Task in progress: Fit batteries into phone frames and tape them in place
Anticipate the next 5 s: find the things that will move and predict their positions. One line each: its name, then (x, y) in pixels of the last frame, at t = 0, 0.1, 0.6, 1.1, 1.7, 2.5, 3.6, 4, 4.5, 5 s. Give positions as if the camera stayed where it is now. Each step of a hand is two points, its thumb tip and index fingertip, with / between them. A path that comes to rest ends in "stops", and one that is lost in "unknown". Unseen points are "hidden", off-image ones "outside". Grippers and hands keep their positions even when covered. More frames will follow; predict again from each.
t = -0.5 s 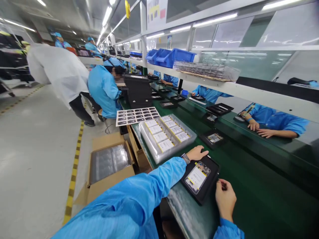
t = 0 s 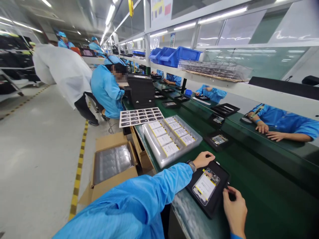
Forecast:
black tray holding a phone frame with battery: (208, 185) (208, 186) (207, 189) (208, 190) (208, 191) (209, 192) (209, 185) stops
left hand: (214, 157)/(214, 157) (214, 157)/(215, 158) (215, 159)/(214, 159) (214, 161)/(214, 161) (211, 164)/(215, 162) (209, 166)/(210, 163) (214, 179)/(213, 159) stops
right hand: (225, 189)/(227, 188) (226, 190)/(228, 189) (228, 191)/(232, 186) (229, 192)/(232, 186) (233, 194)/(235, 189) (236, 196)/(236, 193) (219, 185)/(232, 183) (218, 185)/(232, 182) (218, 186)/(231, 181) (205, 197)/(222, 179)

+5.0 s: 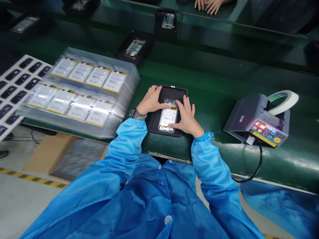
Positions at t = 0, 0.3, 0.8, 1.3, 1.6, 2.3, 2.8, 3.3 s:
left hand: (170, 107)/(163, 87) (170, 107)/(163, 87) (169, 106)/(163, 87) (169, 106)/(163, 88) (169, 106)/(163, 88) (167, 101)/(161, 89) stops
right hand: (168, 124)/(175, 100) (170, 119)/(178, 100) (168, 123)/(174, 102) (167, 127)/(173, 102) (168, 128)/(173, 102) (172, 110)/(174, 104) (179, 105)/(182, 111) (184, 108)/(184, 106)

